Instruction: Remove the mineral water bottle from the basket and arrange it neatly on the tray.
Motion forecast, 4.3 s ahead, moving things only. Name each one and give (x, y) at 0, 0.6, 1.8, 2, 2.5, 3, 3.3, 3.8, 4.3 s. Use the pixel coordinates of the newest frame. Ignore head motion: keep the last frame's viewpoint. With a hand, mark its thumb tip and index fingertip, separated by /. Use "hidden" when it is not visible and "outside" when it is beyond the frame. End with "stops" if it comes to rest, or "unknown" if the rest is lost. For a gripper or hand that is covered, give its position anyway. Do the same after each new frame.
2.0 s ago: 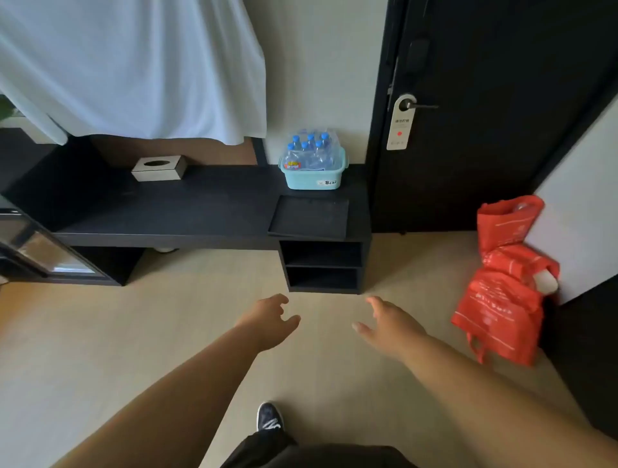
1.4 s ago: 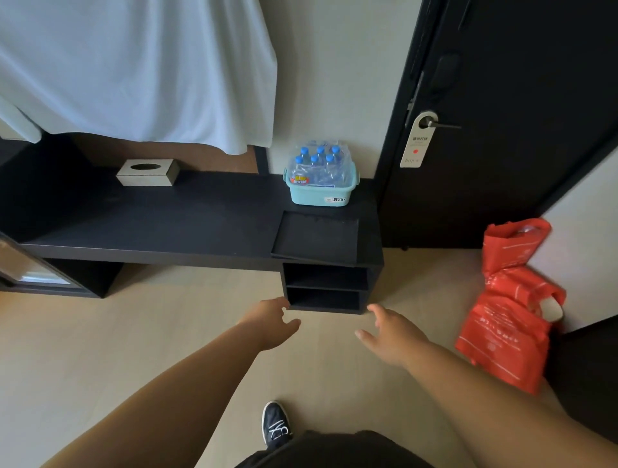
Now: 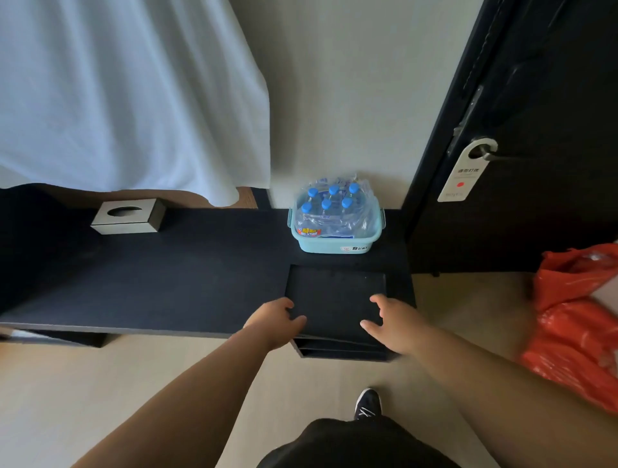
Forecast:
blue-capped water bottle: (308, 221) (308, 221) (310, 221) (311, 223) (309, 211) (304, 187) (303, 221) (298, 285) (297, 295)
blue-capped water bottle: (326, 220) (326, 220) (326, 220) (327, 223) (327, 210) (326, 182) (328, 215) (319, 279) (316, 290)
left hand: (303, 316)/(290, 303) (309, 269)/(298, 265) (303, 206)/(305, 207) (305, 210)/(306, 209) (306, 199)/(303, 198) (304, 162)/(304, 158) (309, 194)/(304, 193) (305, 256)/(297, 259) (306, 258)/(298, 262)
right hand: (362, 319)/(372, 295) (363, 271)/(370, 256) (322, 206)/(329, 196) (324, 209)/(328, 204) (324, 195)/(328, 191) (324, 162)/(328, 156) (324, 193)/(329, 192) (318, 257)/(321, 255) (317, 259)/(324, 267)

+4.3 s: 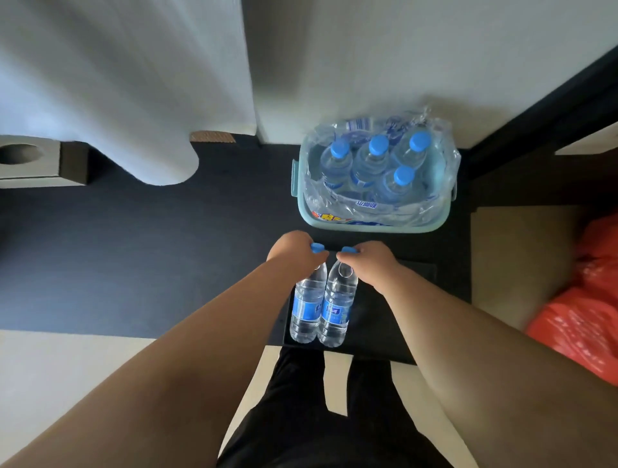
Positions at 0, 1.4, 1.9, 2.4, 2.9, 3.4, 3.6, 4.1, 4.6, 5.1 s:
blue-capped water bottle: (335, 168) (335, 168) (339, 163) (339, 166) (335, 164) (366, 178) (379, 227) (381, 318) (366, 323) (358, 306)
blue-capped water bottle: (370, 164) (370, 164) (370, 164) (368, 165) (371, 168) (430, 192) (447, 243) (427, 321) (401, 334) (392, 312)
left hand: (323, 253)/(310, 258) (325, 197)/(311, 193) (346, 156)/(340, 137) (338, 155)/(340, 130) (336, 147)/(332, 126) (379, 135)/(358, 122) (400, 177)/(378, 167) (400, 290)/(377, 283) (381, 285)/(366, 284) (376, 254)/(355, 254)
right hand: (339, 255)/(351, 269) (378, 211)/(388, 217) (381, 151)/(387, 132) (384, 163)/(375, 141) (376, 145)/(380, 125) (430, 151)/(446, 133) (443, 196)/(457, 179) (423, 293)/(429, 287) (400, 299)/(406, 302) (387, 257)/(394, 273)

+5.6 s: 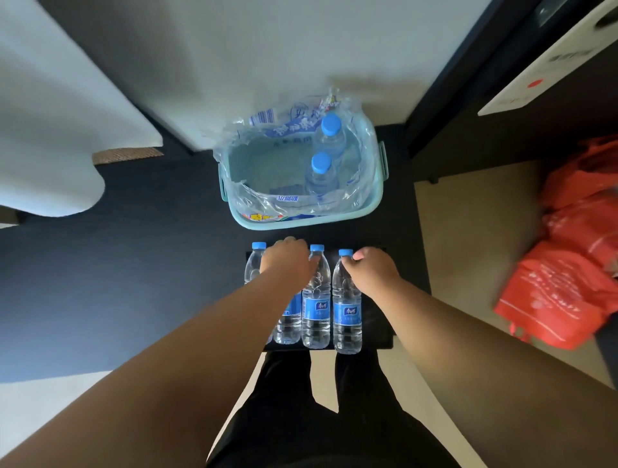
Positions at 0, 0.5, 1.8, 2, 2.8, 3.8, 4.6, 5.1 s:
blue-capped water bottle: (347, 304) (368, 314) stops
blue-capped water bottle: (322, 178) (322, 178) (314, 178) (299, 166) (314, 230) (307, 299) (304, 297) (303, 295)
blue-capped water bottle: (330, 141) (330, 141) (338, 149) (341, 154) (377, 212) (347, 301) (350, 297) (351, 297)
left hand: (316, 251)/(298, 255) (307, 227)/(292, 225) (313, 169)/(311, 167) (301, 153)/(297, 152) (324, 174)/(313, 170) (315, 248)/(302, 253) (307, 241)/(291, 249) (277, 262)/(267, 272)
right hand: (344, 254)/(353, 257) (359, 214)/(369, 211) (339, 139)/(343, 126) (341, 133)/(349, 120) (373, 165)/(393, 148) (342, 260)/(357, 269) (346, 248)/(359, 265) (362, 271)/(377, 268)

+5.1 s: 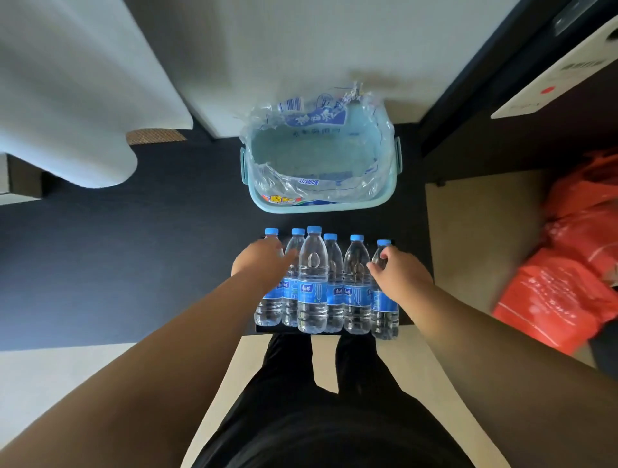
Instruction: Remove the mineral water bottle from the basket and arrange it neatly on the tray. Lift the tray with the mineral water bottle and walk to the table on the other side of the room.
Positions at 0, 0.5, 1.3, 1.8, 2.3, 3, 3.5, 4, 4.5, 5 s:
black rectangular tray: (326, 288) (326, 288) (328, 286) (328, 286) (329, 290) (343, 263) (299, 299) (161, 404) outside outside
blue-capped water bottle: (269, 282) (269, 282) (269, 282) (271, 278) (263, 286) (238, 292) (162, 396) outside outside outside
blue-capped water bottle: (292, 281) (292, 281) (292, 281) (293, 279) (290, 284) (280, 270) (216, 341) outside outside outside
blue-capped water bottle: (333, 286) (333, 286) (333, 286) (331, 285) (336, 287) (361, 266) (310, 312) (115, 467) outside outside
blue-capped water bottle: (385, 293) (385, 293) (385, 293) (381, 289) (397, 291) (508, 295) (503, 389) outside hidden hidden
blue-capped water bottle: (313, 283) (313, 283) (313, 283) (311, 285) (315, 287) (317, 260) (261, 301) (101, 432) outside outside
blue-capped water bottle: (358, 287) (358, 287) (358, 287) (356, 288) (364, 287) (396, 248) (354, 264) (191, 373) outside outside
left hand: (291, 247)/(280, 256) (267, 282)/(250, 277) (281, 274)/(258, 281) (286, 264)/(264, 278) (284, 267)/(256, 274) (260, 244)/(242, 257) (194, 315)/(182, 323) (29, 464)/(53, 454) outside outside
right hand: (371, 261)/(384, 259) (385, 278)/(408, 275) (370, 268)/(388, 285) (367, 263)/(393, 277) (377, 259)/(399, 270) (417, 217)/(424, 212) (374, 212)/(379, 191) (202, 310)/(223, 281) outside outside

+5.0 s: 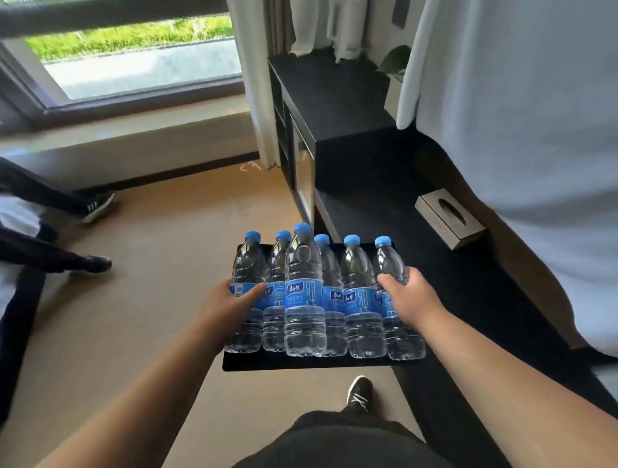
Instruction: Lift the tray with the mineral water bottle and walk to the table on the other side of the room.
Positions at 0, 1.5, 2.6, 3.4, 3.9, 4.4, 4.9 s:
black rectangular tray: (319, 306) (249, 182) (235, 128) (286, 107) (309, 108) (314, 112) (314, 115)
blue-capped water bottle: (247, 293) (192, 173) (189, 109) (252, 75) (290, 66) (305, 65) (306, 69)
blue-capped water bottle: (276, 292) (213, 168) (205, 108) (264, 80) (298, 74) (309, 77) (311, 81)
blue-capped water bottle: (330, 296) (246, 154) (229, 99) (285, 78) (309, 80) (313, 84) (314, 87)
blue-capped water bottle: (396, 299) (283, 140) (259, 92) (312, 83) (327, 97) (322, 107) (324, 111)
blue-capped water bottle: (304, 291) (228, 155) (216, 97) (274, 72) (302, 69) (310, 72) (311, 76)
blue-capped water bottle: (361, 298) (264, 147) (243, 95) (298, 81) (317, 87) (317, 94) (319, 97)
left hand: (267, 285)/(259, 290) (199, 150)/(198, 161) (194, 89)/(191, 97) (260, 60)/(256, 68) (296, 61)/(293, 66) (308, 67)/(308, 71) (311, 68)/(305, 70)
right hand: (381, 275)/(388, 277) (270, 129)/(279, 136) (252, 85)/(256, 88) (309, 74)/(312, 81) (325, 72)/(329, 89) (321, 83)/(323, 87) (322, 88)/(326, 94)

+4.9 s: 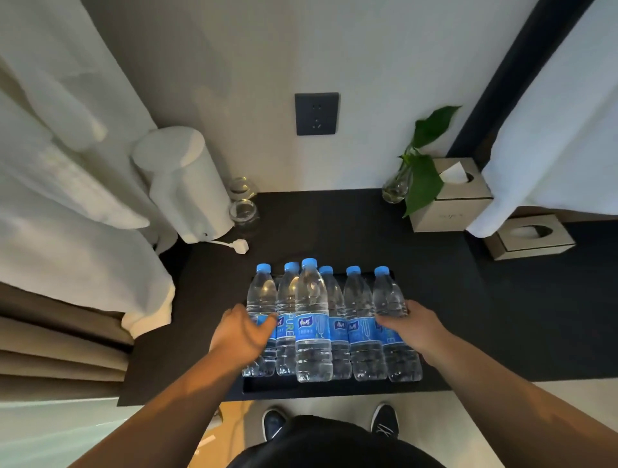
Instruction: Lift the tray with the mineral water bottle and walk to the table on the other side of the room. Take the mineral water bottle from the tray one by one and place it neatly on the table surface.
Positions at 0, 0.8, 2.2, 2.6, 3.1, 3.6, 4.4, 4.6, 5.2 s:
blue-capped water bottle: (261, 321) (262, 322) (254, 284) (273, 215) (282, 185) stops
blue-capped water bottle: (287, 320) (295, 323) (295, 323) (295, 323) (295, 323) (295, 323) (299, 327) (294, 330) (290, 292)
blue-capped water bottle: (334, 324) (334, 326) (334, 326) (334, 326) (334, 326) (334, 326) (334, 329) (331, 336) (324, 293)
blue-capped water bottle: (313, 322) (314, 323) (307, 287) (302, 213) (306, 186) (310, 185) stops
left hand: (273, 312)/(250, 323) (270, 304)/(256, 308) (250, 239)/(239, 246) (272, 181)/(262, 183) (281, 155)/(275, 157) (285, 160)/(275, 158) (311, 269)/(295, 273) (306, 269)/(291, 276) (297, 240)/(286, 246)
right hand: (375, 316)/(383, 313) (371, 295)/(394, 284) (288, 232)/(303, 242) (294, 184)/(305, 186) (305, 156)/(310, 157) (305, 158)/(308, 148) (314, 274)/(331, 276) (307, 273)/(326, 281) (318, 241)/(333, 248)

